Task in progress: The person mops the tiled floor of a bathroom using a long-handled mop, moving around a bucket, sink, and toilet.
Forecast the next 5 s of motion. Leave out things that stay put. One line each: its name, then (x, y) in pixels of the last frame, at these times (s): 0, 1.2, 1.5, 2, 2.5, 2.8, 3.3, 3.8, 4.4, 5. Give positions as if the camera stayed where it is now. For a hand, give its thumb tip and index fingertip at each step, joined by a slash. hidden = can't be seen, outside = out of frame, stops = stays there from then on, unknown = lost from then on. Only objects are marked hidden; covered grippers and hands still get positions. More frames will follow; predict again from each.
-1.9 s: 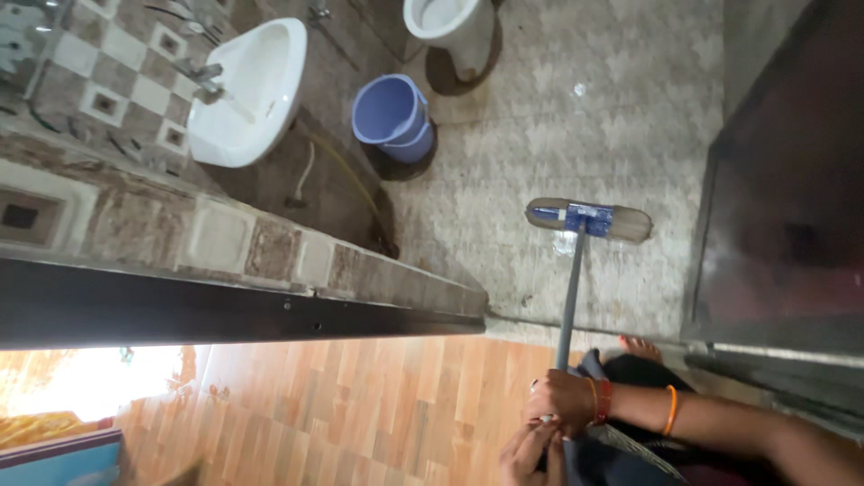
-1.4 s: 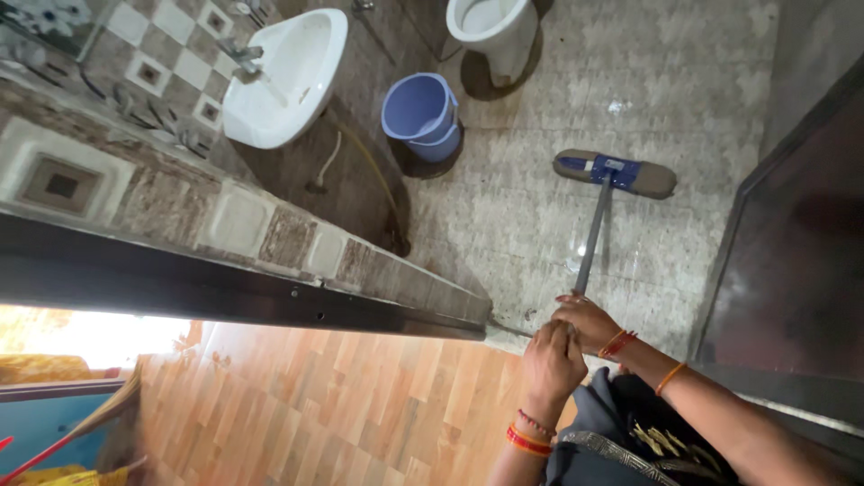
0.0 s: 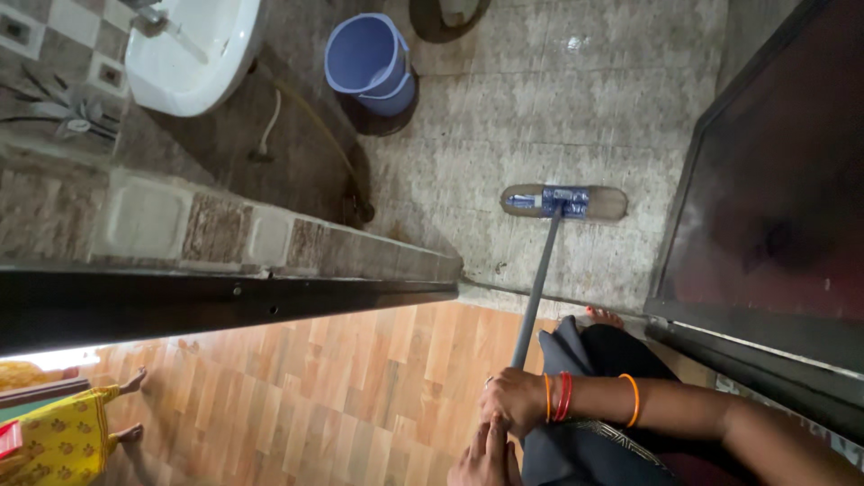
flat mop with grey handle and blue head: (559, 211) (570, 138) (561, 210) (563, 215) (587, 99) (590, 54) (588, 113) (553, 243) (565, 198) (566, 69)
left hand: (509, 450)/(493, 415) (509, 367)/(507, 333) (469, 471)/(472, 429) (492, 449)/(485, 432) (572, 294)/(566, 272) (573, 259)/(564, 236) (542, 347)/(540, 321) (542, 458)/(529, 473) (641, 379)/(609, 388) (586, 241)/(581, 241)
right hand: (501, 427)/(502, 425) (525, 328)/(505, 320) (495, 419)/(480, 409) (516, 416)/(497, 406) (554, 273)/(546, 257) (565, 239)/(554, 226) (539, 321)/(537, 314) (508, 419)/(514, 402) (557, 325)/(567, 319) (550, 227)/(548, 217)

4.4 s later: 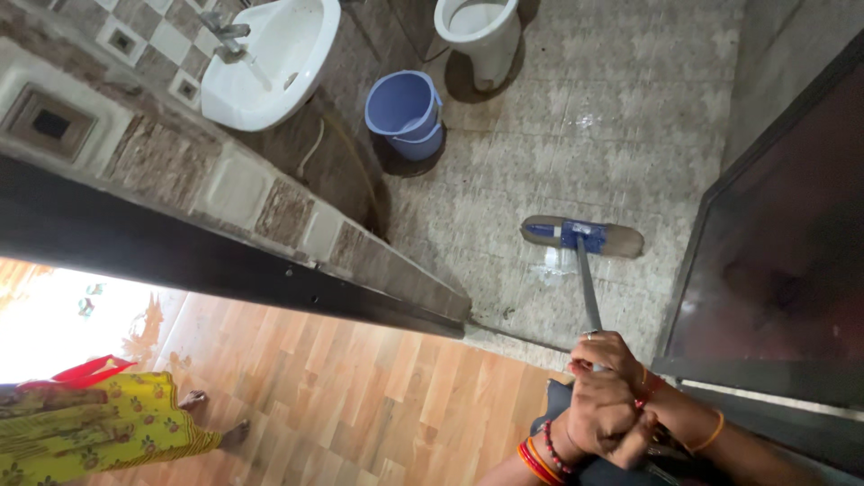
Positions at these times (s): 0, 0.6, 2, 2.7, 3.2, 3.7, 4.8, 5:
flat mop with grey handle and blue head: (581, 244) (585, 135) (568, 261) (573, 150) (554, 105) (552, 104) (559, 100) (551, 94)
left hand: (648, 419)/(617, 425) (598, 290)/(593, 289) (597, 423)/(591, 423) (648, 278)/(637, 290) (573, 212)/(568, 216) (604, 217)/(602, 208) (627, 229)/(619, 224) (615, 232)/(612, 220)
right hand: (567, 367)/(577, 362) (564, 275)/(562, 266) (544, 384)/(534, 360) (594, 271)/(580, 259) (581, 235)/(582, 203) (583, 229)/(583, 231) (617, 248)/(607, 243) (601, 249)/(595, 244)

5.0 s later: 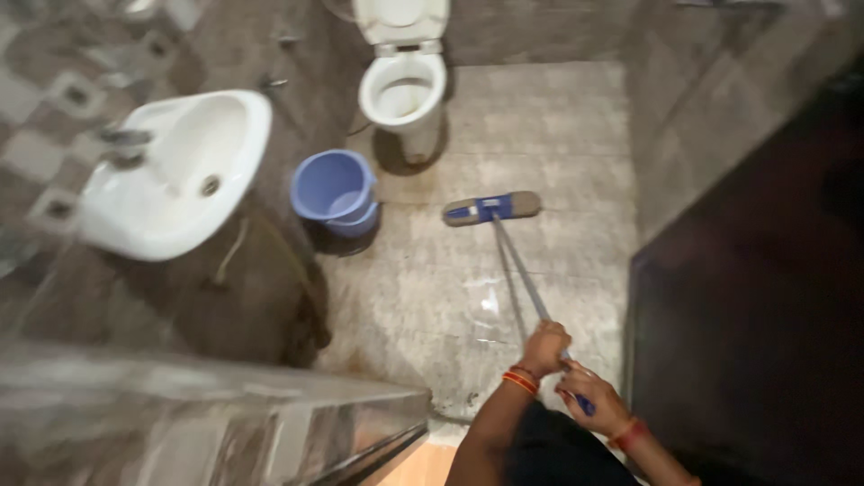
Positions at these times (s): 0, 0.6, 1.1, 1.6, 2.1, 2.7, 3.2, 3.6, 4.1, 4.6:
flat mop with grey handle and blue head: (495, 216) (498, 265) (497, 249) (481, 224) (484, 263) (461, 223) (465, 219) (502, 267) (491, 206) (492, 201)
left hand: (569, 358)/(565, 346) (594, 414)/(590, 399) (579, 403)/(578, 393) (560, 357)/(544, 348) (588, 423)/(582, 410) (536, 361)/(533, 351) (547, 366)/(538, 351) (612, 441)/(615, 430) (552, 346)/(547, 325) (536, 335)/(536, 308)
right hand: (565, 394)/(558, 389) (602, 433)/(602, 440) (576, 440)/(566, 430) (538, 395)/(539, 393) (590, 444)/(581, 439) (525, 396)/(518, 386) (553, 405)/(536, 403) outside (561, 387)/(541, 381) (548, 374)/(527, 376)

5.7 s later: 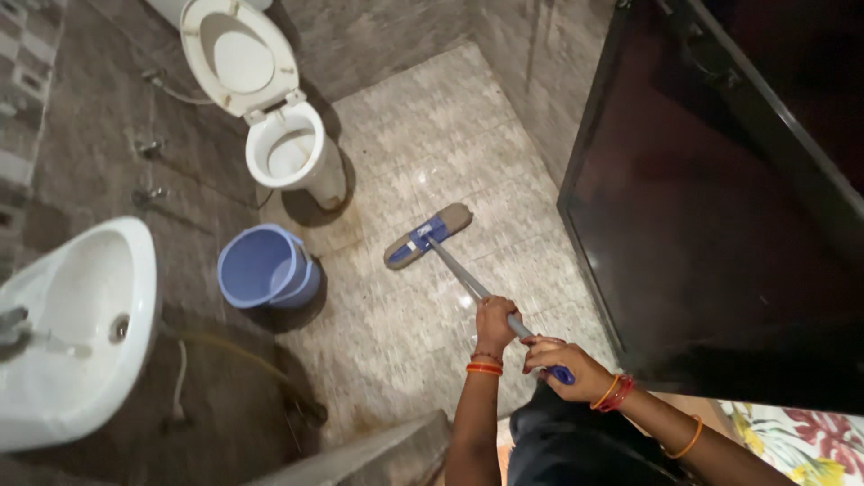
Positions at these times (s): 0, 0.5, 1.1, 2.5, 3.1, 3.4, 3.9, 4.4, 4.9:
flat mop with grey handle and blue head: (431, 240) (459, 295) (506, 366) (466, 304) (550, 299) (506, 257) (449, 189) (464, 211) (521, 285)
left hand: (517, 313)/(515, 314) (580, 339)/(574, 339) (627, 402)/(619, 409) (571, 350)/(566, 340) (634, 394)/(639, 386) (588, 354)/(594, 351) (525, 285)/(510, 255) (565, 332)/(541, 301) (678, 402)/(673, 386)
right hand: (547, 376)/(528, 372) (633, 395)/(623, 393) outside (623, 402)/(614, 400) outside (624, 429)/(618, 431) (523, 295)/(516, 291) (561, 354)/(556, 342) (701, 436)/(694, 426)

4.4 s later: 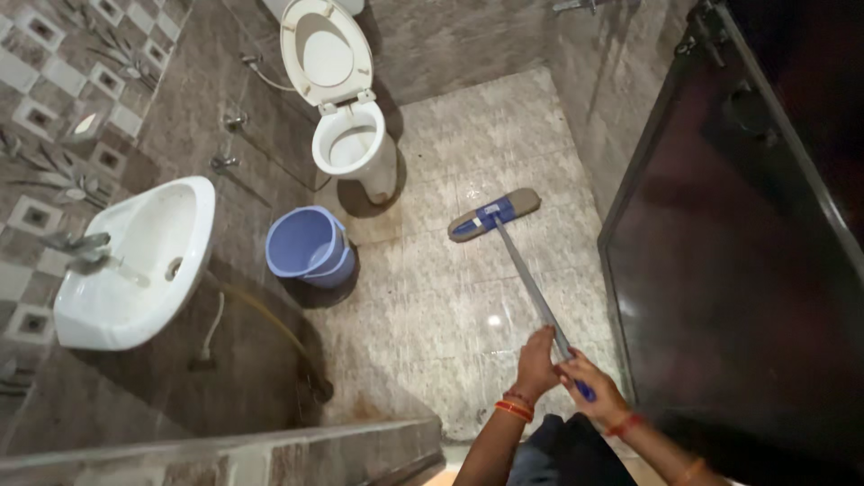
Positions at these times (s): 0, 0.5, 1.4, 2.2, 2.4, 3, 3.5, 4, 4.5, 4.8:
flat mop with grey handle and blue head: (497, 221) (536, 302) (482, 228) (513, 295) (536, 340) (509, 320) (464, 253) (492, 298) (532, 359) (514, 341)
left hand: (571, 361)/(554, 324) (672, 457)/(671, 440) (555, 338)/(554, 336) (650, 443)/(638, 424) outside/(684, 457) (627, 450)/(620, 425) (556, 360)/(555, 350) (624, 430)/(616, 414) outside/(699, 467) (664, 481)/(651, 444)
right hand: (562, 380)/(559, 366) outside/(678, 479) (562, 378)/(548, 367) outside/(647, 481) outside outside (557, 394)/(544, 389) (621, 471)/(611, 463) outside outside

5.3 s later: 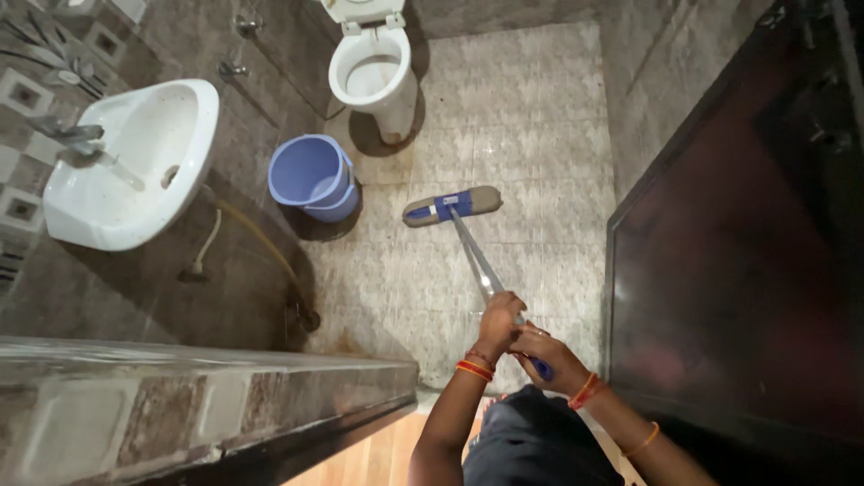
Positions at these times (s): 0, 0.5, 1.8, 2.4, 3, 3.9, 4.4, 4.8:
flat mop with grey handle and blue head: (452, 212) (464, 230) (511, 195) (508, 158) (547, 273) (501, 170) (497, 166) (509, 217)
left hand: (529, 323)/(523, 306) (548, 335)/(546, 305) (538, 313)/(536, 290) (521, 307)/(516, 286) (669, 421)/(651, 420) (549, 311)/(550, 304) (551, 332)/(554, 323) (602, 375)/(598, 362)
right hand: (520, 355)/(512, 351) (551, 376)/(540, 366) (549, 357)/(537, 356) (542, 313)/(531, 306) (668, 471)/(658, 453) (550, 349)/(536, 344) (554, 371)/(536, 365) (596, 406)/(593, 403)

